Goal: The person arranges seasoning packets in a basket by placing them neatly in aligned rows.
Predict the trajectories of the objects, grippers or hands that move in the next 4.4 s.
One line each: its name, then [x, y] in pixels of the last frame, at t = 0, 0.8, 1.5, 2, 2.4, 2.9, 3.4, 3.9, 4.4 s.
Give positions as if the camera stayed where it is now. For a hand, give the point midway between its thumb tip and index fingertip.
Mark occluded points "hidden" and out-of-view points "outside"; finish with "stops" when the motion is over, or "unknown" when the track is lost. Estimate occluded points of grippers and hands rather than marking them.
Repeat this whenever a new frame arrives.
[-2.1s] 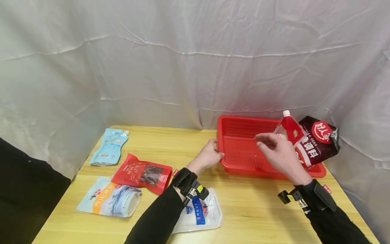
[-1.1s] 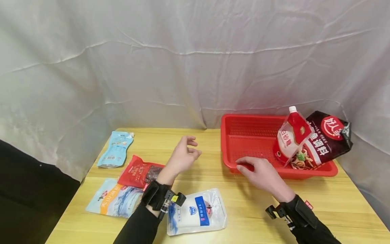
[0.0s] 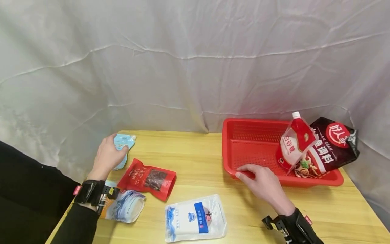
light blue Heinz salad dressing pouch: [121, 148] [120, 149] [120, 149] [120, 150] [118, 148] [120, 143] [131, 136] [148, 134] [168, 141]
left hand: [122, 140] [120, 152] [121, 152] [119, 153] [117, 152] [120, 146] [130, 138] [146, 135] [167, 144]

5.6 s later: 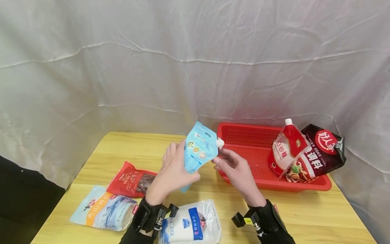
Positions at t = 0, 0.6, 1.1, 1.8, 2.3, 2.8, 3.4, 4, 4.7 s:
light blue Heinz salad dressing pouch: [196, 155] [207, 160] [209, 160] [209, 157] [204, 153] [203, 161] [207, 165] [212, 160] [216, 149]
left hand: [194, 156] [204, 162] [205, 163] [200, 160] [202, 157] [208, 163] [211, 171] [205, 165] [202, 153]
right hand: [216, 155] [215, 155] [218, 154] [218, 153] [223, 147] [222, 148] [222, 152] [232, 150] [236, 145]

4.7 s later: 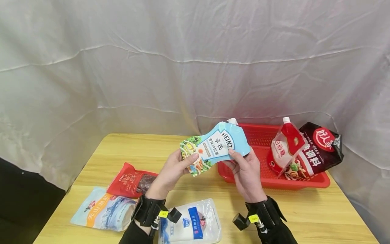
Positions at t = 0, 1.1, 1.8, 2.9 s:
light blue Heinz salad dressing pouch: [215, 148] [221, 159] [248, 142] hidden
left hand: [200, 152] [201, 157] [210, 158] unknown
right hand: [235, 144] [236, 149] [263, 133] unknown

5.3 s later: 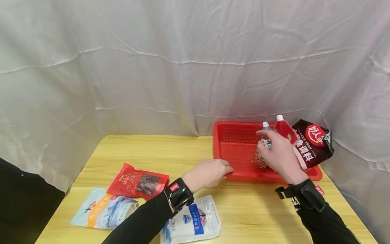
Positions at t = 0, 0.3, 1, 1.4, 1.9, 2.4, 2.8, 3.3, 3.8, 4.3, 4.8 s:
red dried chili packet: [140, 183] [140, 183] [140, 183] [140, 183] [140, 183] [141, 184] [141, 183] [144, 181] [146, 172] [150, 169] [155, 165]
left hand: [230, 175] [228, 174] [199, 168] [170, 160] [126, 162] [122, 178] [126, 183] [125, 181] [128, 171] [134, 168] [136, 164]
right hand: [260, 137] [247, 155] [234, 173] stops

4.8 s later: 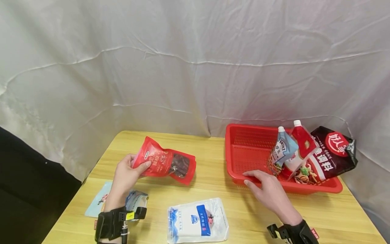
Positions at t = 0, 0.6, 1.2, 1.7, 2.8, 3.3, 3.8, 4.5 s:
red dried chili packet: [165, 163] [178, 165] [196, 173] [206, 181] [216, 182] [220, 172] [225, 166] [225, 165]
left hand: [148, 160] [159, 160] [178, 164] [190, 170] [203, 166] [205, 157] [215, 165] [219, 175]
right hand: [245, 177] [245, 174] [236, 170] [225, 175] [227, 182] [230, 173] stops

